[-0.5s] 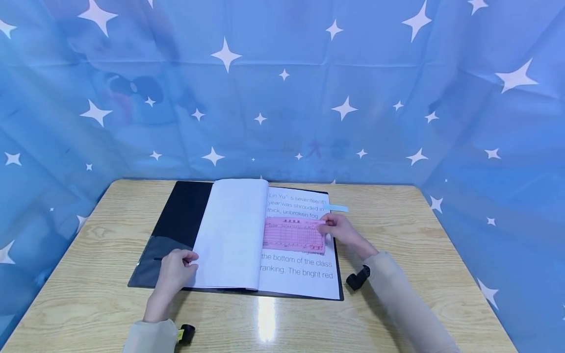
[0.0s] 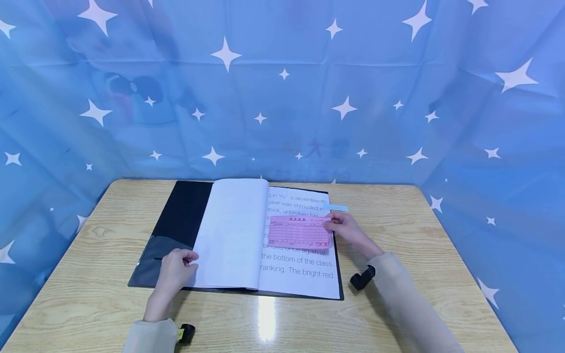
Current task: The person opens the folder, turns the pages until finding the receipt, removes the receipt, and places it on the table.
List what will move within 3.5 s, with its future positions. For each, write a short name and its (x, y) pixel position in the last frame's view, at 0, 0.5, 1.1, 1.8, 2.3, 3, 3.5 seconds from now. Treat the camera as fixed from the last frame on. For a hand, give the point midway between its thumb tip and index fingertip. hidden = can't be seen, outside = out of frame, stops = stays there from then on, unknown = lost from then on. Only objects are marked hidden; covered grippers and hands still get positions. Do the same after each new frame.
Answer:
pink paper receipt: (299, 232) (309, 233) (321, 234) (348, 237) (371, 240) (385, 245) hidden
right hand: (330, 224) (339, 223) (352, 226) (378, 231) (404, 236) (416, 239) unknown

